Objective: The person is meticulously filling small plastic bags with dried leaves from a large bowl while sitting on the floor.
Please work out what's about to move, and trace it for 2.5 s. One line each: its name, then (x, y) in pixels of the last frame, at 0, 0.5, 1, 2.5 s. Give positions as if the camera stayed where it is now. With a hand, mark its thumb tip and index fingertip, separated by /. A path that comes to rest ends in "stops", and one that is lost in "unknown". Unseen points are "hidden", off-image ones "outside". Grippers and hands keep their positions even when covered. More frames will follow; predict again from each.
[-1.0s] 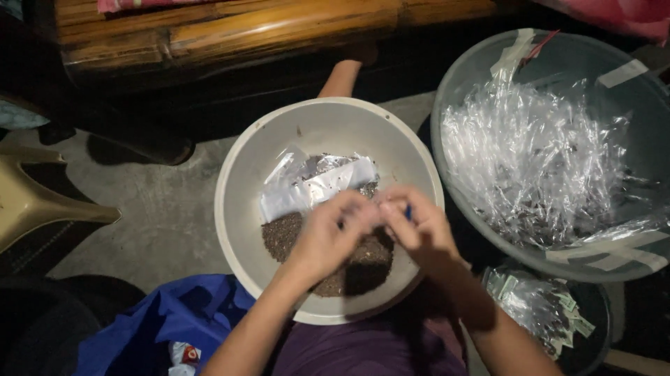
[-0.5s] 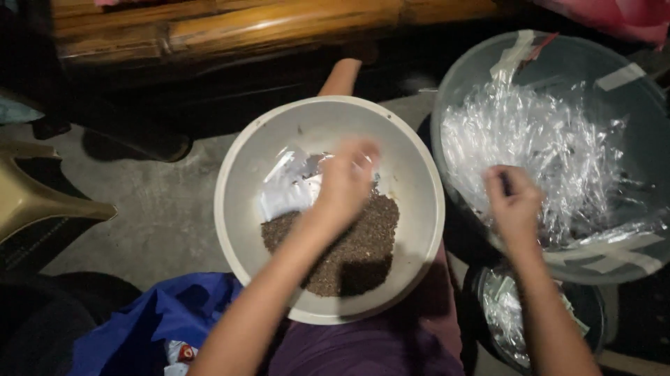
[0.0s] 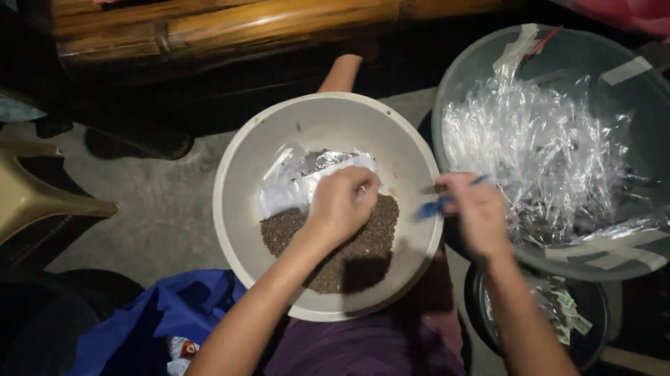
small blue scoop: (444, 201) (369, 199) (375, 208) hidden
small clear plastic bag: (361, 191) (349, 212) (328, 246) (369, 216)
left hand: (369, 194)/(375, 190) (348, 208)/(355, 195) (361, 252)/(332, 232) (356, 211)/(371, 198)
right hand: (457, 182)/(440, 182) (347, 220)/(341, 227) (375, 201)/(368, 210) (385, 229)/(378, 197)

